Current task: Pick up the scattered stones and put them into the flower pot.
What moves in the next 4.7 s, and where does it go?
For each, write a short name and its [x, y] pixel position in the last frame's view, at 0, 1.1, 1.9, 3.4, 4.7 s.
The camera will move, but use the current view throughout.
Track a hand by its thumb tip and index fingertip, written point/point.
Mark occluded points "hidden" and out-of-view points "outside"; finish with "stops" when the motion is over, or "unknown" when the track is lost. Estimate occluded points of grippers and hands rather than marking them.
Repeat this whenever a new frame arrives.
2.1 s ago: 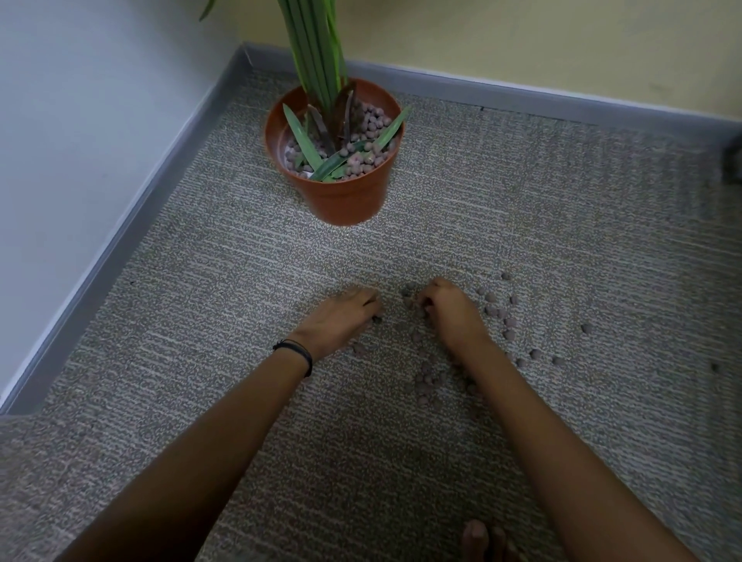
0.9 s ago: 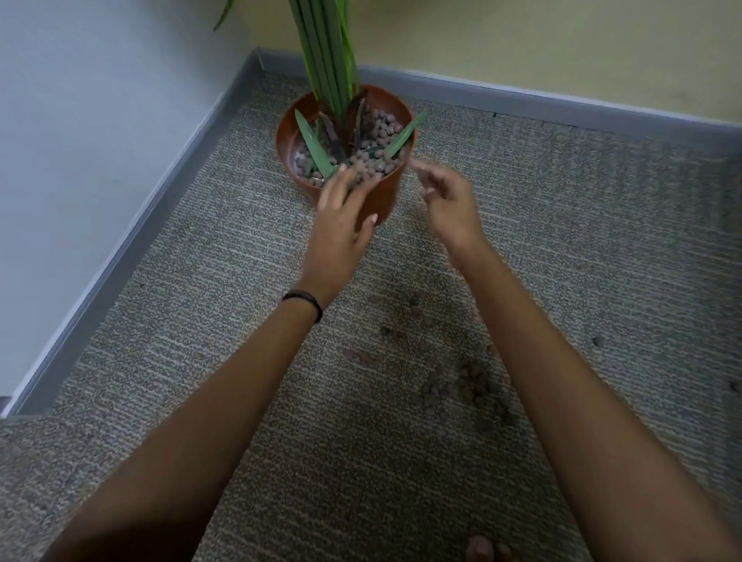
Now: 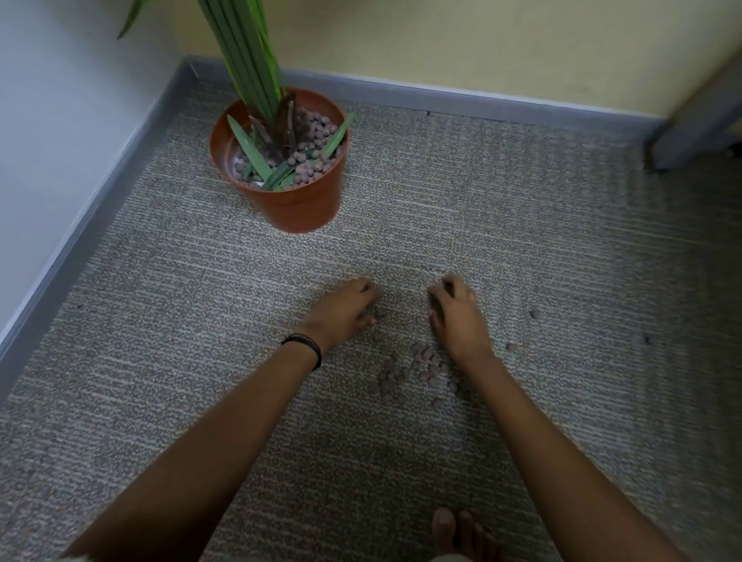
small brown clay pebble: [647, 340] [647, 340] [647, 340] [576, 321] hidden
bunch of brown clay pebbles: [438, 301] [417, 278] [317, 159] hidden hidden
bunch of brown clay pebbles: hidden hidden hidden [475, 351] [420, 340]
left hand: [373, 315]/[379, 289] [341, 276]/[345, 275] [285, 202]/[285, 175] [365, 292]/[357, 272] [366, 345]/[381, 330]
right hand: [435, 307]/[433, 286] [408, 280]/[403, 276] [319, 154]/[306, 160] [579, 329]/[573, 320] [418, 354]/[409, 343]

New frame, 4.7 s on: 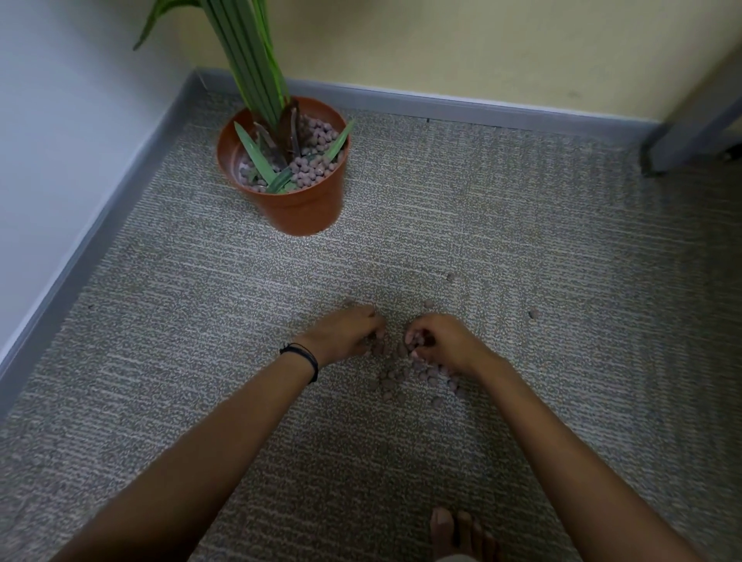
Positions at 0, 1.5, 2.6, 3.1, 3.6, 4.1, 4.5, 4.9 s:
small brown clay pebble: [532, 314] [532, 314] [532, 314] [532, 314] [526, 309] [504, 305] [419, 256] [320, 154]
left hand: [366, 344]/[381, 329] [346, 319]/[352, 320] [281, 167]/[287, 161] [355, 270]/[364, 250] [339, 322]/[346, 308] [311, 253]/[317, 249] [292, 192]/[288, 175] [315, 294]/[312, 297]
right hand: [418, 352]/[409, 342] [372, 235]/[371, 224] [433, 305]/[421, 295] [453, 308]/[449, 309] [530, 311]/[523, 304] [504, 309]/[503, 305] [415, 253]/[415, 244] [319, 144]/[314, 139]

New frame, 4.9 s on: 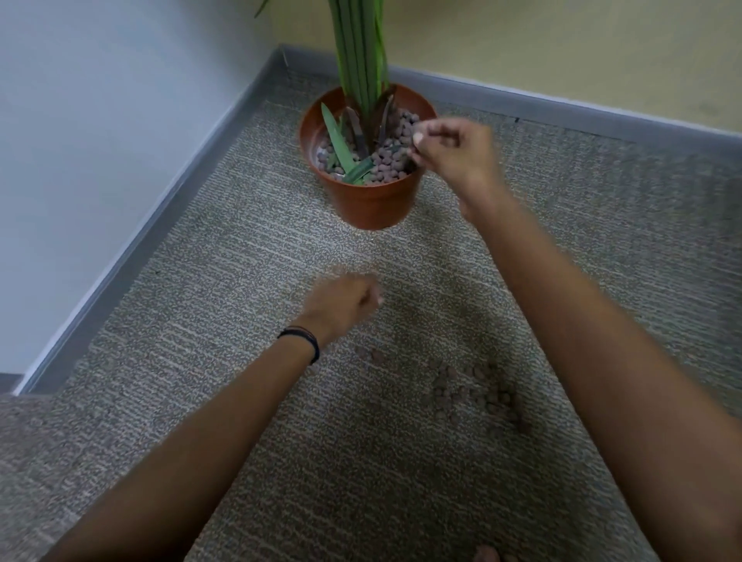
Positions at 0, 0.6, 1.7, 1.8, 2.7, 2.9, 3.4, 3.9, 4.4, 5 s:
small brown clay pebble: [379, 357] hidden [391, 280] [386, 246] hidden hidden hidden hidden hidden hidden
bunch of brown clay pebbles: [479, 370] [479, 370] [448, 362] [448, 360] hidden hidden hidden hidden hidden hidden
bunch of brown clay pebbles: [500, 394] [500, 394] [500, 394] [500, 394] [500, 394] [500, 394] [481, 371] [467, 380] [479, 351] [472, 289]
left hand: [378, 295]/[374, 298] [388, 361]/[384, 345] [392, 281]/[401, 276] [388, 247]/[396, 239] [374, 254]/[373, 254] [365, 322]/[354, 316] [370, 388]/[370, 361] [362, 367]/[375, 362] [432, 357]/[442, 351] [435, 369]/[446, 366]
right hand: [415, 138]/[410, 131] [527, 294]/[519, 277] [447, 377]/[439, 364] [446, 370]/[437, 360] [420, 166]/[413, 138] [451, 227]/[442, 216] [469, 388]/[476, 362] [468, 397]/[460, 379] [480, 362]/[468, 347] [463, 302]/[459, 286]

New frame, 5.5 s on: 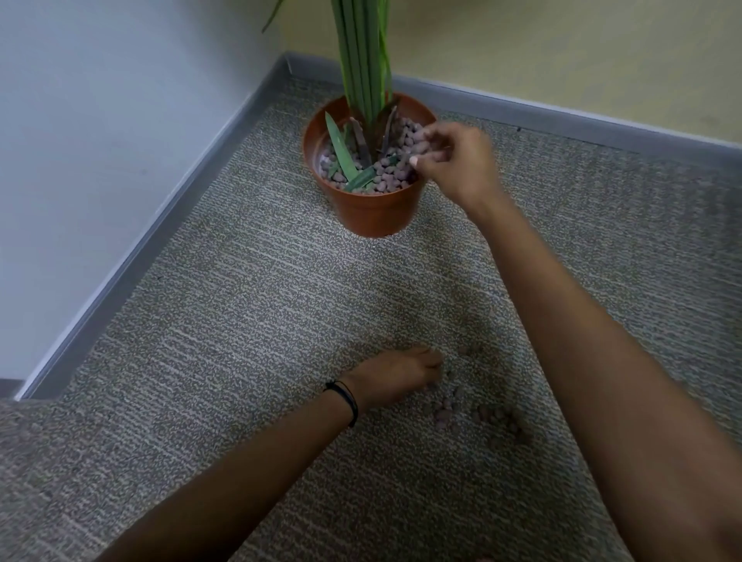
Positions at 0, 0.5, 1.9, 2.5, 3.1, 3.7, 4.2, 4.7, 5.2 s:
bunch of brown clay pebbles: [438, 371] [380, 226] hidden hidden hidden hidden hidden hidden hidden
bunch of brown clay pebbles: hidden [483, 411] [490, 394] [422, 174] hidden hidden hidden hidden hidden
bunch of brown clay pebbles: hidden hidden hidden hidden [459, 395] [460, 385] [464, 387] [451, 371] [432, 226]
bunch of brown clay pebbles: [442, 413] [442, 413] [442, 413] [442, 413] [442, 413] [439, 410] [450, 408] [433, 399] [386, 282]
left hand: [426, 375]/[434, 373] [389, 227]/[390, 222] [367, 334]/[361, 281] [363, 336]/[361, 281] [362, 331]/[373, 291] [434, 412]/[451, 393] [424, 424]/[441, 418] [410, 402]/[437, 402] [392, 293]/[399, 280]
right hand: [411, 159]/[413, 137] [473, 226]/[460, 216] [483, 396]/[477, 396] [430, 174]/[424, 164] [462, 327]/[454, 310] [457, 412]/[452, 377] [457, 400]/[448, 392] [455, 384]/[441, 380] [420, 242]/[417, 238]

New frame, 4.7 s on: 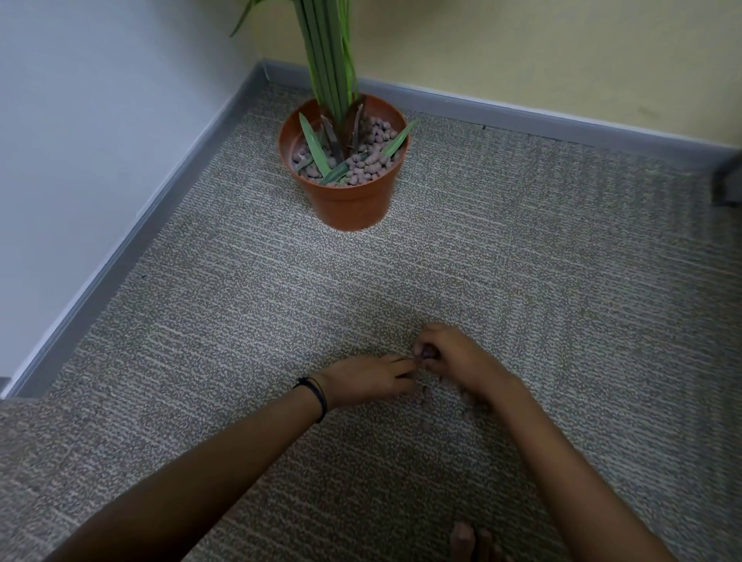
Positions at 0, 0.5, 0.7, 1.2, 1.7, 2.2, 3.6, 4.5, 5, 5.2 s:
bunch of brown clay pebbles: [427, 351] [400, 212] [372, 153] hidden hidden hidden hidden hidden hidden hidden
bunch of brown clay pebbles: [410, 378] [361, 267] [332, 180] hidden hidden hidden hidden hidden hidden hidden
bunch of brown clay pebbles: [476, 397] [476, 397] [476, 397] [476, 397] [480, 379] [475, 397] [442, 273] hidden hidden hidden
left hand: [389, 381]/[414, 379] [366, 276]/[372, 264] [337, 183]/[336, 171] [363, 203]/[367, 174] [431, 384]/[453, 370] [419, 446]/[444, 447] [356, 252]/[363, 243] [361, 220]/[343, 171] [359, 234]/[345, 174] [358, 235]/[345, 174]
right hand: [430, 363]/[417, 359] [390, 228]/[387, 224] [372, 168]/[363, 147] [454, 265]/[439, 260] [464, 398]/[473, 369] [465, 420]/[458, 374] [425, 276]/[421, 274] [372, 157]/[357, 133] [379, 169]/[348, 168] [382, 167]/[345, 165]

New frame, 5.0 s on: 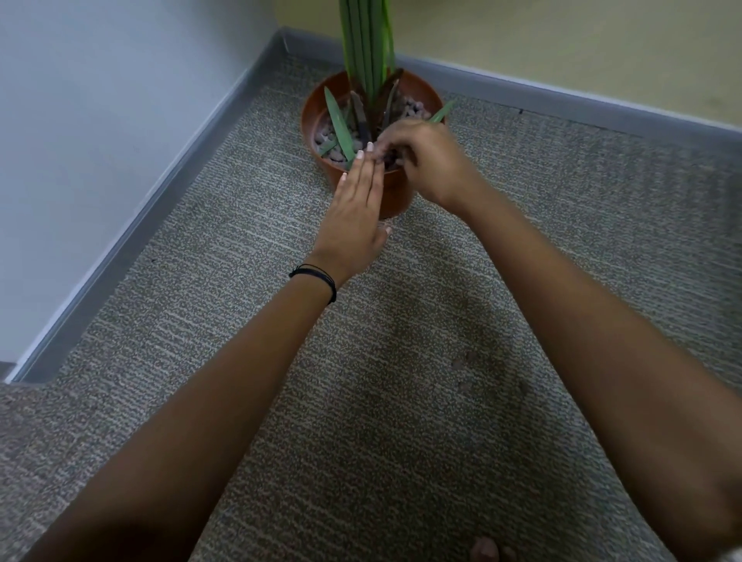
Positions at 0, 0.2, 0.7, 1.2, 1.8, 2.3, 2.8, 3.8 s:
bunch of brown clay pebbles: hidden hidden hidden [512, 373] [464, 389] [460, 293] [409, 128] hidden
small brown clay pebble: hidden hidden [468, 358] [463, 358] [457, 358] [405, 257] [354, 133] hidden
left hand: [385, 226]/[375, 158] [384, 227]/[374, 159] [377, 221]/[383, 160] [458, 363]/[491, 347] [439, 360]/[452, 360] [411, 257]/[414, 244] [366, 134]/[352, 112] [458, 201]/[464, 132]
right hand: [414, 154]/[379, 152] [417, 153]/[376, 148] [510, 271]/[481, 268] [510, 401]/[518, 388] [459, 400]/[453, 399] [447, 302]/[444, 301] [401, 144]/[398, 114] [499, 199]/[517, 136]

